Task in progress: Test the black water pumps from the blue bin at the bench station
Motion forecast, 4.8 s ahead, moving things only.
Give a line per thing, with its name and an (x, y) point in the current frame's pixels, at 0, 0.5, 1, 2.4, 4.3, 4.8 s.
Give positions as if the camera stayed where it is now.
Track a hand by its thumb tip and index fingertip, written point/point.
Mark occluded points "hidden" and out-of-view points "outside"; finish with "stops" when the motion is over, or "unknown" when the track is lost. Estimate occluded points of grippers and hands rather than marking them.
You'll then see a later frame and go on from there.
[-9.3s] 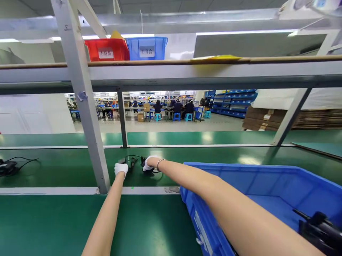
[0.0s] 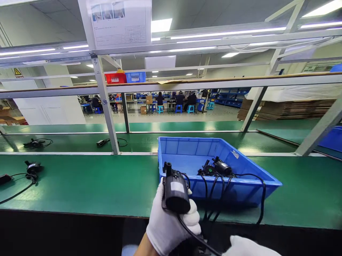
black water pump with cable and adapter: (176, 192) (189, 192) (184, 175) (180, 182) (164, 73) (145, 123)
left hand: (166, 177)/(186, 194) (189, 234)/(177, 185) (192, 244)/(170, 179) (165, 222)/(155, 173) (136, 191)/(143, 197) (138, 133)/(137, 130)

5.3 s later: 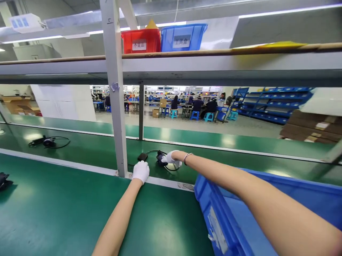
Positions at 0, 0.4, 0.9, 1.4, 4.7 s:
black water pump with cable and adapter: (162, 158) (168, 165) stops
left hand: (149, 168)/(146, 165) (156, 182)/(153, 179) (234, 195)/(233, 194) unknown
right hand: (162, 162)/(166, 160) (228, 224)/(234, 221) (248, 233)/(243, 222) unknown

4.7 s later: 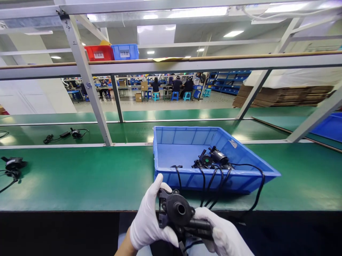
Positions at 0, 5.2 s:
black water pump with cable and adapter: (178, 210) (87, 134)
left hand: (174, 247)/(160, 173) (176, 233)/(167, 178)

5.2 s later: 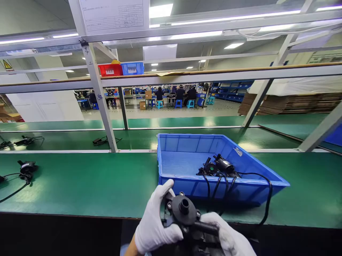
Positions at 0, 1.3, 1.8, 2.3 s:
left hand: (180, 234)/(171, 183) outside/(159, 184) outside/(160, 182) (177, 251)/(162, 181)

